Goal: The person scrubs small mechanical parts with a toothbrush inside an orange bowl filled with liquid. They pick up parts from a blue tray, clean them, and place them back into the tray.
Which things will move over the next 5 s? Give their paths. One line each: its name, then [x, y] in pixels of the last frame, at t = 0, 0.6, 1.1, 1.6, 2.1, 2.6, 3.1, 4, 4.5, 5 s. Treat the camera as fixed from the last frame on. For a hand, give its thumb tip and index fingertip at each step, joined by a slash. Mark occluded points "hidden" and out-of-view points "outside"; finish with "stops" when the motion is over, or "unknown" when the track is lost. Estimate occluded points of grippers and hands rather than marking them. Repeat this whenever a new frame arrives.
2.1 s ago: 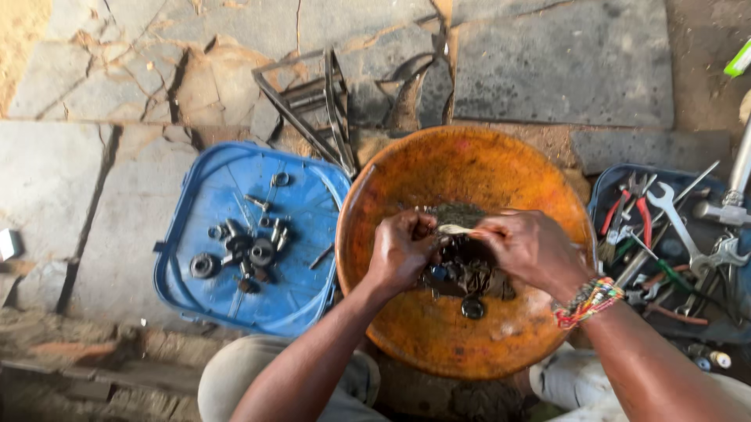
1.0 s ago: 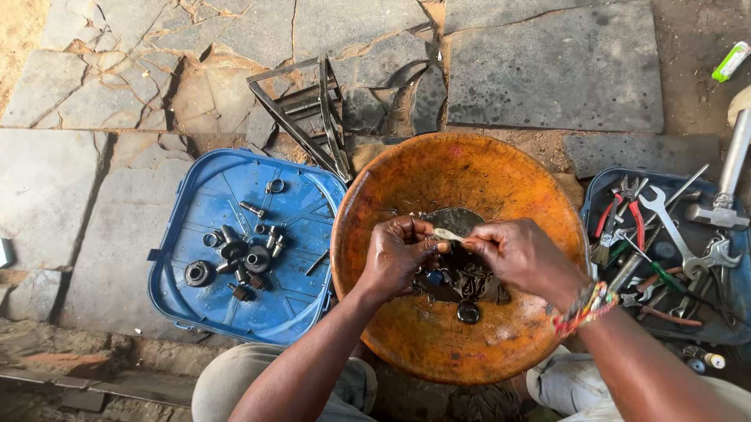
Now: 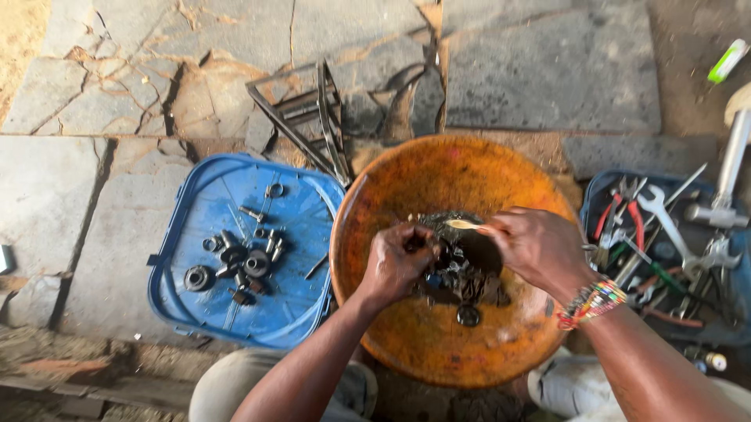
cream toothbrush: [476, 226] [481, 224] [489, 225] [468, 239] [456, 237] [497, 245] [454, 244] [456, 243] [474, 227] [468, 240]
right hand: [483, 231]/[492, 233] [490, 230]/[491, 232] [493, 228]/[497, 228] [479, 243]/[479, 242] [475, 247]/[467, 246] [505, 245]/[508, 247] [469, 254]/[465, 252] [471, 246]/[471, 245] [491, 238]/[484, 237] [476, 244]/[477, 239]

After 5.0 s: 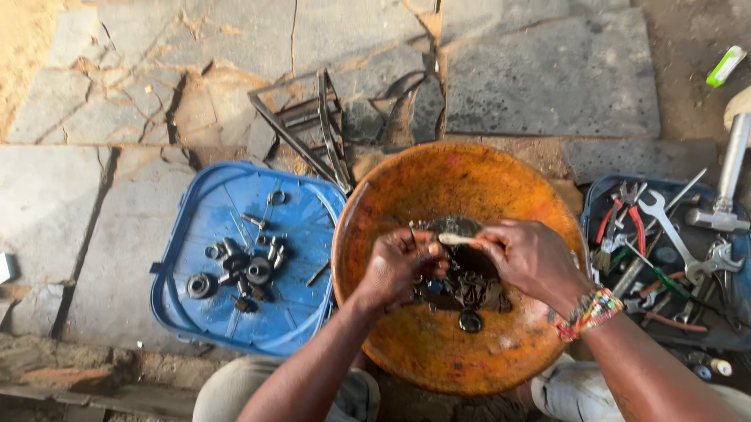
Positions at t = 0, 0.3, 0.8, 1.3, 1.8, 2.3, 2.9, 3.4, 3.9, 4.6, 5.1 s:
cream toothbrush: [468, 240] [468, 239] [464, 243] [460, 244] [489, 269] [472, 221] [504, 246] [470, 237] [453, 247] [453, 244] [479, 227]
left hand: [434, 246]/[434, 241] [429, 236]/[434, 240] [434, 243]/[437, 230] [436, 245]/[437, 235] [424, 233]/[437, 224] [423, 237]/[442, 237] [416, 233]/[430, 230] [420, 237]/[432, 231] [409, 235]/[418, 227] [415, 235]/[431, 230] [420, 227]/[428, 221]
right hand: [477, 245]/[477, 240] [472, 245]/[480, 240] [464, 248]/[467, 245] [467, 253]/[469, 253] [495, 264]/[496, 265] [479, 229]/[479, 228] [516, 247]/[524, 258] [477, 240]/[479, 240] [468, 252]/[469, 250] [468, 251]/[471, 248] [490, 235]/[494, 233]

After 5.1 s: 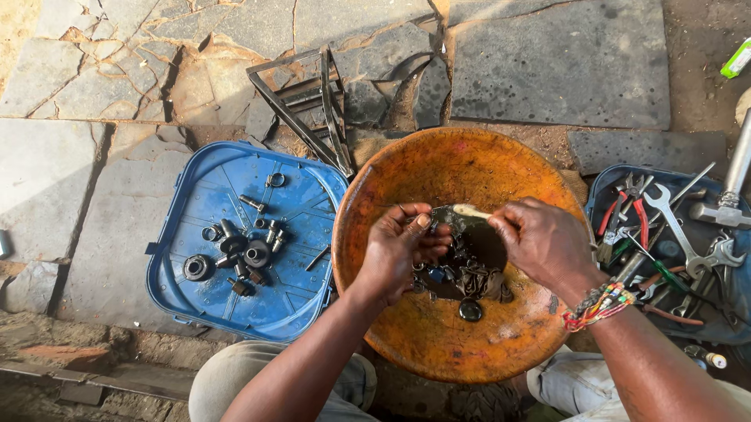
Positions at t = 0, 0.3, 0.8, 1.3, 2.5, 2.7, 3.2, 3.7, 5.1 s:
cream toothbrush: [482, 215] [484, 214] [477, 214] [476, 217] [499, 240] [496, 245] [500, 246] [493, 260] [498, 230]
small dark metal part: [432, 222] [426, 231] [273, 184] [275, 215] hidden hidden hidden hidden hidden
small blue-black bushing: [437, 274] [437, 274] [437, 274] [437, 274] hidden hidden hidden hidden [435, 235]
left hand: [423, 214]/[430, 208] [433, 242]/[426, 224] [288, 188]/[273, 178] [279, 219]/[273, 208] [437, 254]/[423, 214] [436, 235]/[425, 214] [395, 220]/[395, 212] [394, 229]/[404, 221] [440, 232]/[438, 230]
right hand: [494, 223]/[497, 222] [494, 221]/[499, 223] [488, 220]/[494, 218] [489, 223]/[496, 218] [514, 243]/[508, 240] [512, 248]/[509, 250] [518, 245]/[512, 247] [511, 257]/[502, 256] [519, 232]/[510, 230]

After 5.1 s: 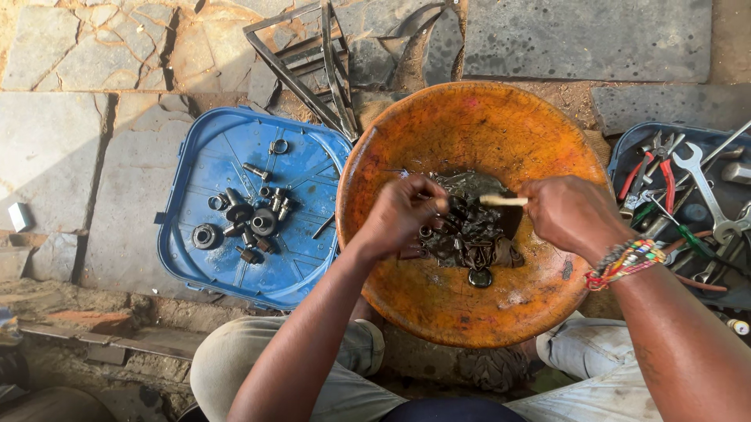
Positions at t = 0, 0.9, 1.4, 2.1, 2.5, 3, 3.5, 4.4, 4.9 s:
cream toothbrush: [510, 202] [465, 200] [468, 190] [466, 225] [479, 190] [468, 209] [485, 190] [488, 212] [495, 219]
small blue-black bushing: [437, 209] [432, 185] [432, 178] [443, 196] [451, 181] [451, 186] [421, 172] [294, 230] [302, 235]
left hand: [446, 205]/[444, 203] [426, 174]/[431, 171] [417, 163]/[424, 158] [437, 176]/[449, 171] [437, 173]/[453, 171] [440, 167]/[459, 169] [438, 169]/[432, 157] [282, 241]/[297, 226] [417, 246]/[414, 237]
right hand: [533, 204]/[524, 202] [474, 207]/[476, 197] [484, 199]/[482, 188] [460, 224]/[461, 242] [486, 200]/[482, 188] [469, 217]/[466, 223] [495, 201]/[502, 199] [504, 219]/[507, 215] [516, 225]/[511, 217]

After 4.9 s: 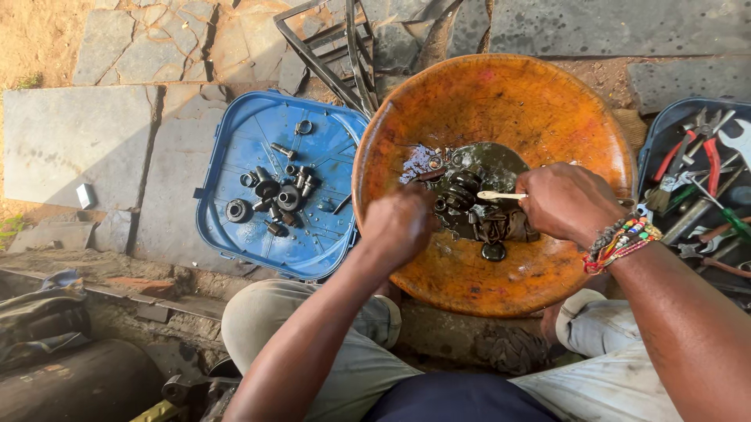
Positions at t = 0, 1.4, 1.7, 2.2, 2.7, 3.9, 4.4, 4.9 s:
cream toothbrush: [507, 196] [515, 191] [477, 184] [478, 187] [493, 172] [468, 185] [493, 155] [468, 168]
small silver nut: hidden [451, 196] [452, 190] [450, 183] [448, 176] [438, 178] [408, 164] [308, 209]
left hand: [428, 224]/[425, 214] [451, 192]/[458, 184] [457, 188]/[464, 176] [458, 183]/[464, 172] [449, 177]/[454, 169] [405, 149]/[451, 158] [411, 159]/[417, 145] [306, 203]/[312, 199]
right hand: [527, 201]/[523, 194] [535, 203]/[528, 197] [504, 209]/[479, 175] [517, 211]/[495, 197] [514, 200]/[497, 163] [493, 213]/[476, 183] [513, 180]/[499, 156] [487, 181]/[470, 163]

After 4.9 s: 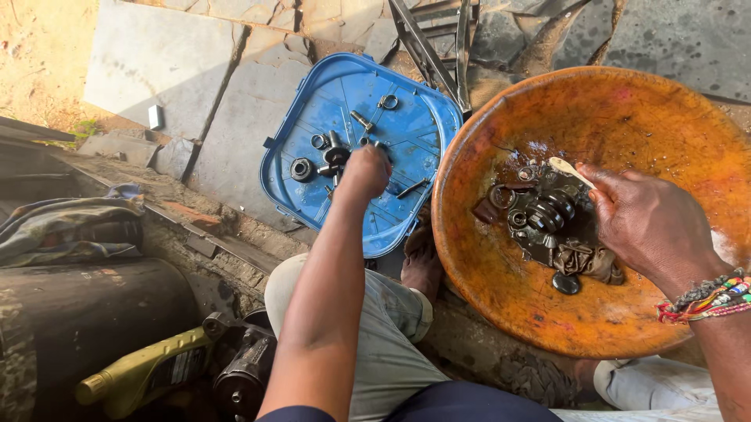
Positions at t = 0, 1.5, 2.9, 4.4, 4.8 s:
cream toothbrush: [577, 176] [597, 205] [605, 247] [602, 187] [574, 191]
small silver nut: [380, 178] [394, 186] stops
metal ring: [502, 196] [548, 176] [560, 180] [552, 182] [547, 184]
left hand: [380, 171]/[386, 169] [543, 173]/[545, 161] [553, 185]/[560, 160] [542, 176]/[549, 173] [550, 182]/[560, 174]
right hand: [596, 195]/[581, 171] [615, 237]/[599, 193] [603, 216]/[577, 185] [609, 222]/[604, 175] [583, 230]/[583, 187]

